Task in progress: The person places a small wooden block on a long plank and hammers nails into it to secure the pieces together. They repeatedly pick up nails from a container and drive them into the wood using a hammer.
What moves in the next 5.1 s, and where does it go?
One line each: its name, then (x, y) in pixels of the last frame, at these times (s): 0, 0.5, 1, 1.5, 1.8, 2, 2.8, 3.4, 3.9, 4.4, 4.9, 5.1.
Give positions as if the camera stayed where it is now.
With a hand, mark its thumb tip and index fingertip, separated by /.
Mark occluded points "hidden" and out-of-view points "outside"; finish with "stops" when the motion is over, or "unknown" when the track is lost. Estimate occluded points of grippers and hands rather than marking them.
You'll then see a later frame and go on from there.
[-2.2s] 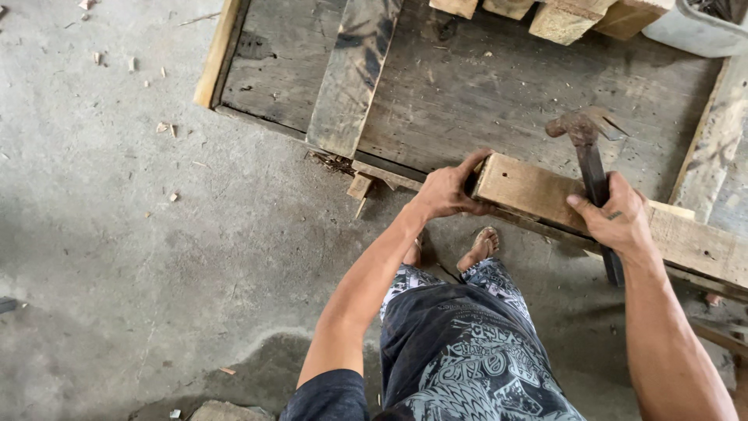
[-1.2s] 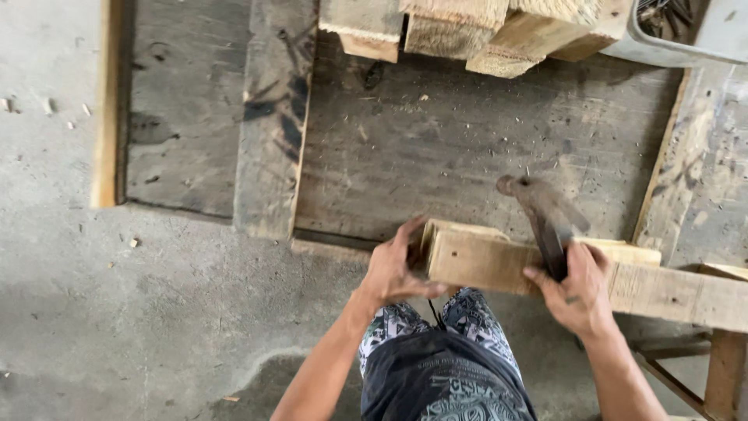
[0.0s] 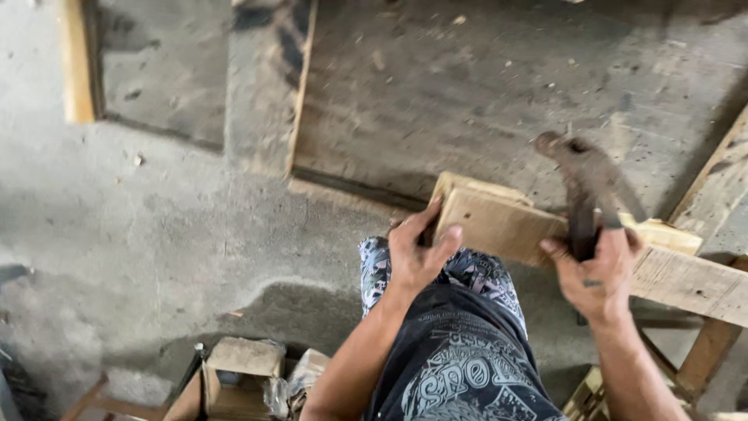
rusty claw hammer: (582, 210) (593, 159) (567, 165) (566, 162) (566, 160) (567, 156) (584, 139) (564, 136) (566, 128) (578, 140) (554, 241) (602, 293)
long wooden plank: (614, 257) (627, 231) (623, 238) (621, 236) (619, 232) (614, 227) (608, 206) (613, 205) (624, 200) (647, 220) (643, 228) (643, 228)
small wooden block: (473, 187) (438, 193) (475, 199) (469, 192) (467, 183) (460, 180) (445, 200) stops
steel nail: hidden hidden hidden hidden hidden hidden (396, 211) (463, 176) (467, 179) (472, 190) (478, 201) (477, 200)
left hand: (455, 232)/(437, 203) (454, 197)/(445, 176) (444, 199)/(437, 182) (443, 197)/(436, 179) (441, 192)/(434, 176) (430, 187)/(431, 175) (395, 176)/(403, 171) (462, 162)/(461, 158) (468, 163)/(468, 158) (470, 171)/(476, 166) (479, 182)/(488, 174) (483, 183)/(488, 180)
right hand: (542, 245)/(576, 218) (551, 207)/(589, 197) (536, 208)/(577, 204) (533, 207)/(571, 198) (532, 203)/(573, 194) (536, 200)/(576, 196) (554, 185)/(591, 183) (535, 175)/(570, 162) (535, 169)/(571, 154) (553, 179)/(586, 170) (534, 284)/(565, 274) (542, 303)/(565, 296)

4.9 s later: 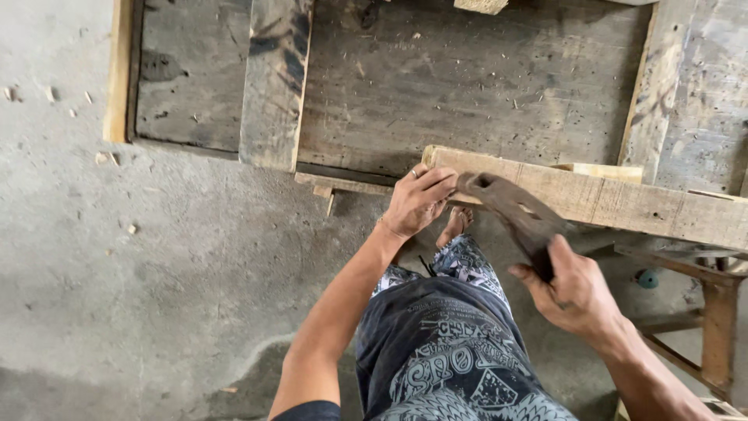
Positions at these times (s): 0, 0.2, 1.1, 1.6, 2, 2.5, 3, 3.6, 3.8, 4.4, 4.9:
rusty claw hammer: (526, 228) (576, 260) (526, 227) (549, 234) (568, 266) (598, 254) (599, 173) (575, 164) (572, 162) (588, 163) (587, 164)
long wooden plank: (590, 199) (590, 199) (590, 198) (583, 202) (584, 203) (589, 200) (581, 198) (590, 205) (588, 206) (574, 203) (572, 207)
small wooden block: (430, 154) (430, 154) hidden hidden hidden hidden hidden hidden hidden (419, 176) (420, 180)
left hand: (453, 190)/(458, 180) (456, 190)/(460, 184) (446, 157)/(441, 144) (443, 161)/(445, 153) (442, 165)/(444, 159) (445, 163)/(447, 157) (437, 167)/(434, 142) (438, 214)/(427, 153) (436, 213)/(426, 151) (411, 174)/(407, 156) (416, 167)/(424, 153)
right hand: (519, 269)/(543, 256) (529, 281)/(547, 272) (509, 257)/(540, 259) (527, 272)/(540, 275) (528, 304)/(547, 294) (540, 281)/(559, 290) (561, 212)/(587, 197) (557, 197)/(587, 186) (557, 194)/(585, 177) (563, 195)/(595, 188) (564, 199)/(594, 193)

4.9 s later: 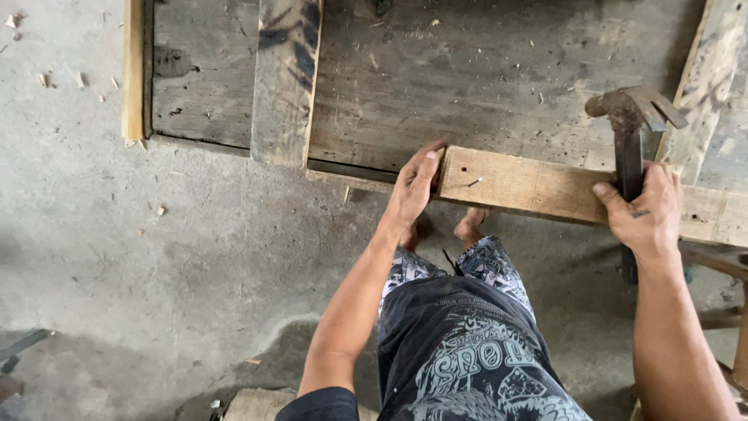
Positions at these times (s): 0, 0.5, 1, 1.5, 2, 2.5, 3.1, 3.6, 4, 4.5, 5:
rusty claw hammer: (628, 152) (625, 160) (628, 161) (620, 173) (610, 177) (607, 177) (590, 175) (586, 173) (581, 171) (587, 166) (583, 174)
long wooden plank: (608, 199) (603, 201) (582, 202) (594, 209) (596, 216) (596, 214) (598, 202) (605, 200) (603, 199) (592, 195) (589, 197)
small wooden block: (442, 170) (441, 176) (440, 178) (477, 164) (478, 173) (476, 169) (429, 181) (428, 176) (427, 176) hidden hidden
left hand: (439, 155)/(447, 140) (433, 156)/(447, 147) (410, 175)/(415, 168) (452, 167)/(445, 151) (457, 175)/(456, 172) (455, 171)/(455, 169) (436, 211)/(450, 151) (439, 205)/(447, 147) (440, 204)/(445, 141) (452, 153)/(452, 141) (450, 155)/(453, 150)
right hand: (599, 189)/(633, 183) (600, 199)/(629, 194) (599, 198)/(615, 190) (592, 205)/(627, 197) (579, 212)/(615, 199) (579, 207)/(614, 194) (566, 219)/(602, 182) (562, 209)/(595, 178) (563, 207)/(593, 178) (567, 203)/(598, 173) (564, 209)/(597, 181)

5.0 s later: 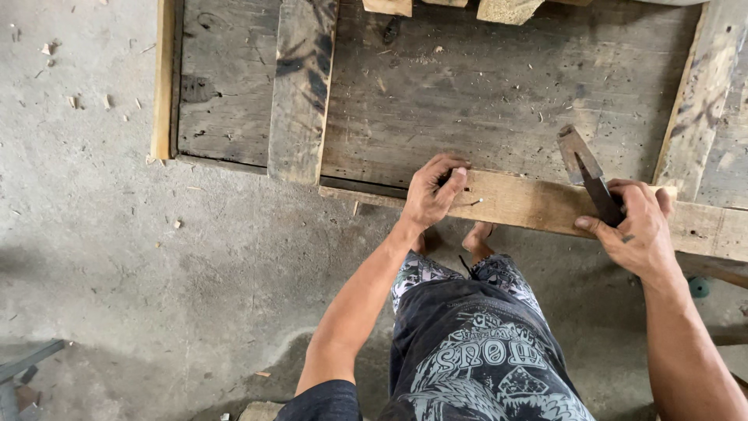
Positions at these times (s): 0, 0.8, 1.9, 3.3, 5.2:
rusty claw hammer: (595, 189) (594, 185) (610, 179) (587, 177) outside
long wooden plank: (602, 213) (603, 214) (618, 210) (630, 212) (629, 204)
left hand: (463, 172)/(466, 167) (436, 157)/(461, 150) (480, 168)/(469, 154) (473, 168)/(471, 165) (478, 160)/(477, 155)
right hand: (577, 224)/(608, 197) (581, 222)/(613, 194) (593, 214)/(624, 185) (600, 209)/(615, 204) (680, 292)/(672, 289)

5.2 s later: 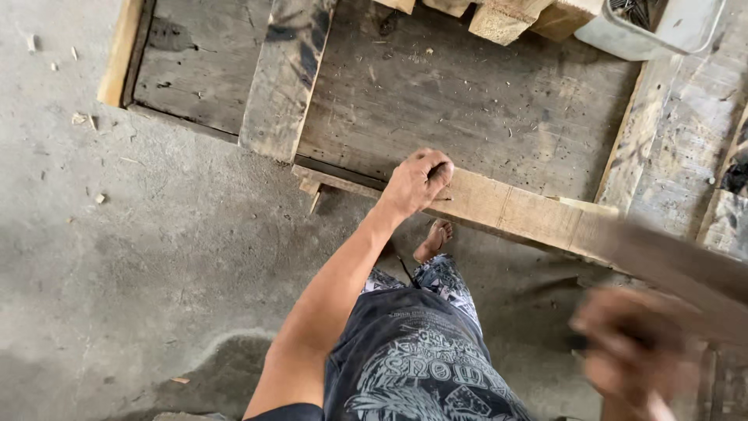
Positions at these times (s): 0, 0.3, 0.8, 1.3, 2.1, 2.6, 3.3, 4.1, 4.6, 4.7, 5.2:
rusty claw hammer: (666, 281) (497, 235) (571, 263) (640, 346) (522, 228) (509, 218) (552, 230) (591, 269) (585, 281) (580, 284) (557, 289)
long wooden plank: (573, 228) (577, 230) (576, 232) (572, 231) (576, 224) (574, 224) (549, 230) (549, 230) (549, 230) (549, 230) (556, 239)
steel nail: hidden hidden hidden hidden hidden hidden hidden (397, 306) (412, 261) (415, 251) (436, 183)
left hand: (450, 171)/(449, 166) (451, 170)/(451, 167) (449, 170)/(448, 167) (450, 167)/(449, 163) (449, 151)/(451, 152) (451, 142)/(450, 138) (418, 139)/(428, 135) (403, 309)/(401, 298) (365, 237)/(365, 226) (371, 220)/(372, 210) (439, 178)/(439, 175)
right hand: (607, 307)/(601, 305) (509, 270)/(523, 263) (529, 279)/(547, 268) (565, 306)/(579, 289) (515, 264)/(530, 254) (502, 256)/(520, 252) (532, 261)/(549, 268) (560, 290)/(580, 300) (553, 300)/(573, 296) (547, 300)/(565, 307) (530, 312)/(540, 317)

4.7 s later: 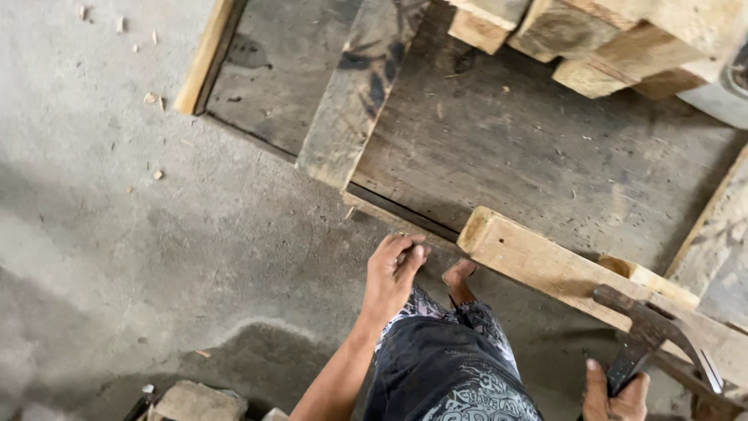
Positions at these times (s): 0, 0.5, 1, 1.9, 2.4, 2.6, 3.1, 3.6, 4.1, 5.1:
rusty claw hammer: (635, 351) (609, 354) (594, 337) (592, 327) (592, 322) (592, 321) (595, 318) (684, 330) (627, 290) (575, 263)
long wooden plank: (608, 298) (626, 311) (626, 303) (662, 314) (662, 314) (662, 314) (662, 314) (662, 314) (662, 314) (668, 317)
steel nail: (458, 283) (493, 223) (482, 198) (491, 224) (492, 217) (492, 215) (492, 208) (492, 211) (493, 220) (502, 219)
left hand: (422, 249)/(424, 239) (502, 219)/(501, 216) (493, 201)/(484, 203) (500, 227)/(505, 218) (472, 217)/(478, 205) (490, 217)/(495, 210) (501, 215)/(502, 209) (502, 218)/(503, 212) (503, 219)/(514, 208) (489, 202)/(498, 189)
right hand: (594, 360)/(613, 371) (575, 371)/(584, 379) (565, 357)/(569, 363) (561, 344)/(568, 355) (561, 338)/(568, 348) (561, 335)/(568, 345) (565, 334)/(571, 343) (625, 362)/(644, 359) (604, 331)/(627, 334) (566, 310)/(583, 305)

